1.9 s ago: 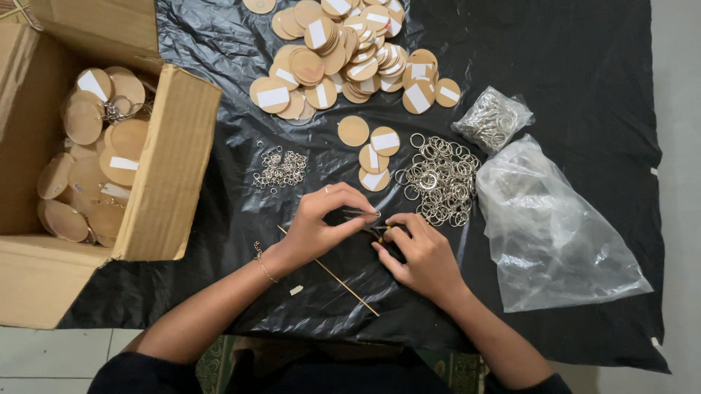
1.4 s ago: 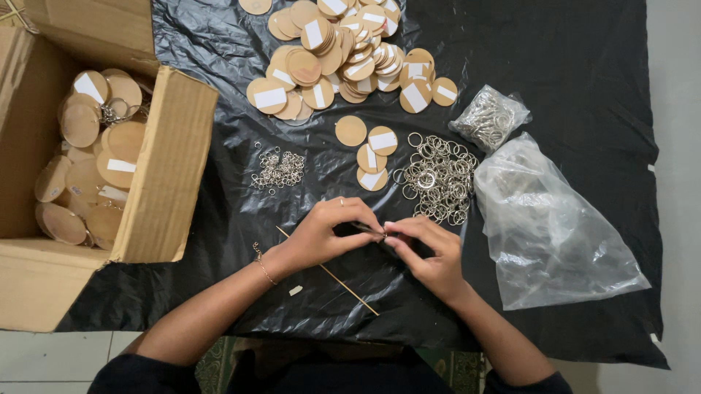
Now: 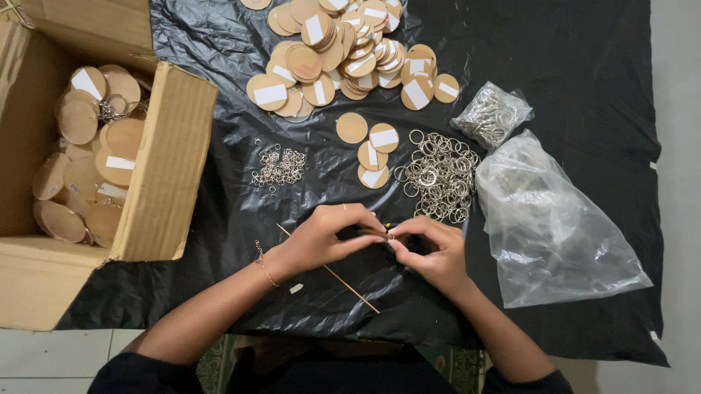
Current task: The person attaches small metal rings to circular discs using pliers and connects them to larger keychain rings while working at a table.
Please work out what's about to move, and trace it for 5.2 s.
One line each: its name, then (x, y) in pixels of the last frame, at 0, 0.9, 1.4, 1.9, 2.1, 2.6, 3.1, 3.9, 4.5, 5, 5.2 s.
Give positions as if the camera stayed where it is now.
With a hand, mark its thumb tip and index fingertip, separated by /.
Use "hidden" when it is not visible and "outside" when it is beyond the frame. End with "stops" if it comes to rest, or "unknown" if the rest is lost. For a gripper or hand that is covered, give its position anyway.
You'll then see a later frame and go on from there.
round brown disc: (373, 232) (374, 237) (373, 239) (374, 235) (375, 239) (377, 244) (379, 233) (375, 229) (376, 221) (381, 222) (382, 221)
small metal jump ring: (390, 236) (393, 238) (393, 237) (391, 234) (391, 235) (387, 237) (380, 243) (373, 236) (376, 229) (380, 229) (383, 230)
metal keyring with short chain: hidden hidden hidden hidden hidden hidden hidden hidden (433, 194) (417, 221) (416, 230)
left hand: (382, 239)/(388, 232) (383, 242)/(391, 224) (383, 243)/(390, 219) (383, 242)/(390, 230) (381, 232)/(389, 234) (383, 242)/(385, 238) (381, 242)/(375, 240) (375, 236)/(370, 234) (376, 231)/(371, 227) stops
right hand: (389, 239)/(393, 234) (393, 244)/(393, 233) (394, 239)/(393, 232) (388, 238)/(398, 229) (388, 238)/(395, 233) (388, 238)/(390, 238) (381, 243)/(385, 243) (426, 192)/(428, 179) (435, 193)/(437, 188) (415, 215)/(413, 209) (412, 225)/(412, 221)

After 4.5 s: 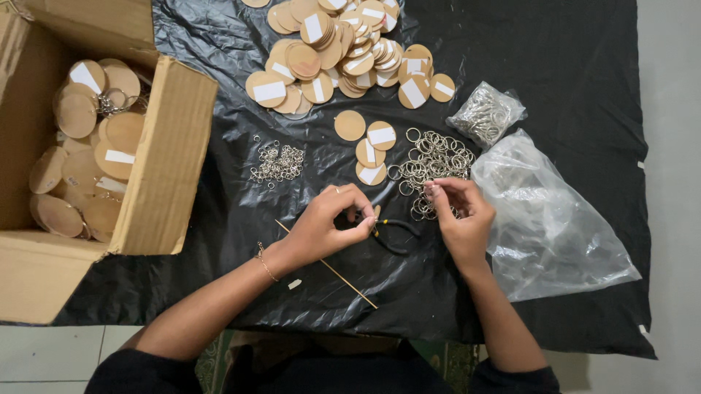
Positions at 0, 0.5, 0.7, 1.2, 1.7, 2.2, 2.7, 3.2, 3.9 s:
black-handled pliers with yellow trim: (386, 230) (386, 230) (386, 230) (386, 230) (386, 230) (380, 229) (388, 227) (410, 208) (406, 205)
round brown disc: (376, 213) (380, 214) (382, 213) (383, 214) (380, 212) (357, 193) (333, 170) (353, 178) (366, 203)
small metal jump ring: (376, 221) (379, 221) (382, 222) (383, 223) (382, 219) hidden hidden hidden (371, 203)
metal keyring with short chain: (430, 187) (415, 215) (414, 223) (405, 227) (404, 222) (338, 193) hidden hidden (352, 203)
left hand: (376, 223)/(371, 219) (380, 223)/(374, 221) (382, 225)/(376, 221) (384, 225)/(378, 221) (381, 223)/(375, 219) (359, 194)/(354, 192) (329, 165)/(328, 167) (352, 183)/(348, 182) (369, 202)/(365, 198)
right hand: (433, 187)/(435, 182) (413, 209)/(411, 203) (411, 218)/(410, 214) (406, 222)/(402, 219) (408, 217)/(404, 213) (376, 252)/(386, 233) (395, 238)/(401, 240) (407, 220)/(410, 218) (404, 216)/(406, 211)

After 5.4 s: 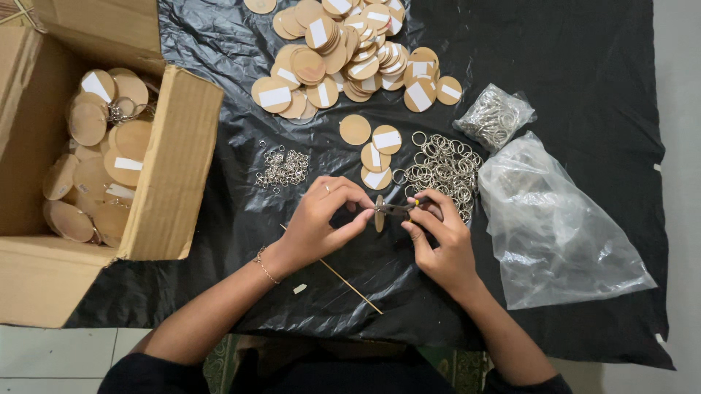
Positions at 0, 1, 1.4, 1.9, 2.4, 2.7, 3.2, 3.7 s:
black-handled pliers with yellow trim: (407, 210) (407, 214) (407, 216) (406, 217) (406, 218) (406, 220) (410, 214) (369, 257)
round brown disc: (379, 213) (373, 212) (375, 212) (375, 211) (374, 214) (375, 220) (368, 223) (350, 209)
small metal jump ring: (377, 208) (373, 218) (374, 221) (373, 220) (373, 222) (375, 222) hidden hidden
left hand: (372, 212)/(368, 208) (374, 217)/(371, 214) (375, 222)/(375, 216) (374, 222)/(376, 216) (374, 222)/(377, 218) (376, 225)/(378, 221) (372, 220)/(371, 216) (350, 203)/(347, 197)
right hand: (404, 219)/(409, 216) (409, 221)/(407, 221) (408, 226)/(405, 224) (406, 227)/(407, 222) (407, 227)/(408, 224) (407, 227)/(407, 226) (413, 221)/(415, 224) (373, 264)/(377, 259)

